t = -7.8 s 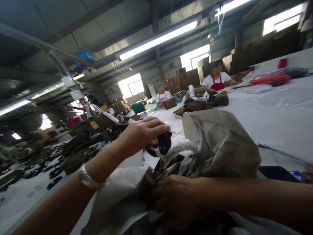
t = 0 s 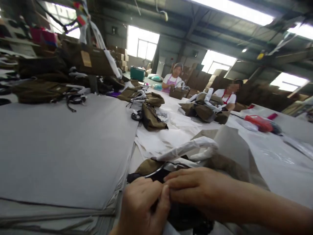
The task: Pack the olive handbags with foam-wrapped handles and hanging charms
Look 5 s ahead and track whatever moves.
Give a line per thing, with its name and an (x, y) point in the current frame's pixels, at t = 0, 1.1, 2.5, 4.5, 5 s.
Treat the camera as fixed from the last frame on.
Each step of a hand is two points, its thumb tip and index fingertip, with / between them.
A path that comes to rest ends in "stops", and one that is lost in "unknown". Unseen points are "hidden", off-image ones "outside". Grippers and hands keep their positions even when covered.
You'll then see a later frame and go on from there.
olive handbag with foam-wrapped handles: (176, 193) (215, 217) (197, 209) (221, 204) (206, 199)
grey stuffing paper: (227, 163) (215, 167) (240, 232) hidden hidden
right hand: (179, 199)/(162, 204) (245, 158)/(239, 157) (228, 226)/(221, 208) outside/(233, 221) outside/(220, 212)

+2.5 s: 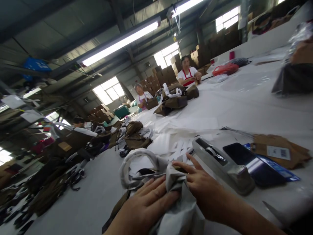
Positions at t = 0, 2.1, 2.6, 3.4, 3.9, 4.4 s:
olive handbag with foam-wrapped handles: (142, 206) (177, 183) (169, 187) (160, 218) (165, 218) (164, 219)
right hand: (179, 199)/(167, 189) (178, 194)/(166, 195) (170, 219)/(163, 194) (192, 185)/(184, 170) (176, 170)/(176, 168) (175, 167)/(174, 166)

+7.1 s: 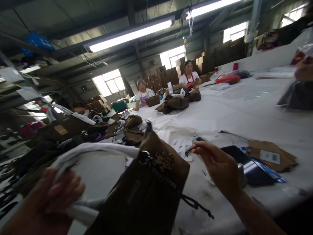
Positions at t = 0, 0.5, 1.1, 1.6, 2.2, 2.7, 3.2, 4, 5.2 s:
olive handbag with foam-wrapped handles: hidden hidden (101, 189) (154, 178) (162, 190) (162, 192) (158, 192) (153, 195) (154, 174)
white notched plastic tie: hidden hidden (148, 168) (157, 171) (146, 167) (148, 166) (143, 176) (138, 178) hidden
right hand: (194, 151)/(191, 145) (164, 174)/(162, 172) (152, 173)/(153, 175) (163, 174)/(164, 183) (160, 160)/(157, 164) (172, 157)/(166, 145) (155, 152)/(158, 160) (161, 149)/(158, 140) (191, 170)/(187, 165)

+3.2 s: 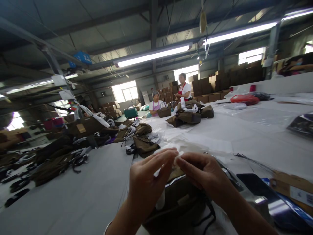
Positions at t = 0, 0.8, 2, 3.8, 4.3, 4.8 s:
olive handbag with foam-wrapped handles: (179, 202) (175, 203) (166, 187) (162, 187) stops
white notched plastic tie: (164, 183) (160, 183) hidden (157, 173) stops
leopard-print charm with black cord: hidden hidden hidden (179, 195) (188, 194) (188, 194)
left hand: (171, 161)/(177, 153) (173, 157)/(169, 140) (155, 152)/(154, 144) (177, 200)/(177, 185) (194, 222)/(201, 213) (191, 226)/outside
right hand: (175, 163)/(176, 171) (181, 160)/(180, 151) (206, 191)/(201, 184) unknown

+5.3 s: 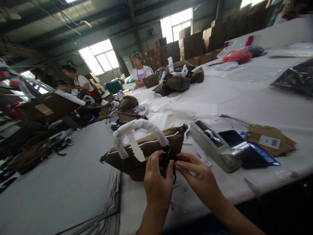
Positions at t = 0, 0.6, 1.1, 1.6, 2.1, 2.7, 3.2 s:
left hand: (168, 162)/(162, 153) (167, 165)/(166, 161) (169, 166)/(165, 159) (170, 167)/(166, 159) (169, 167)/(165, 160) (158, 158)/(159, 151) (151, 162)/(151, 162)
right hand: (179, 166)/(174, 165) (177, 172)/(174, 171) (196, 160)/(187, 155) (192, 160)/(184, 156) (189, 162)/(181, 158) (179, 155)/(174, 154) (198, 160)/(193, 156)

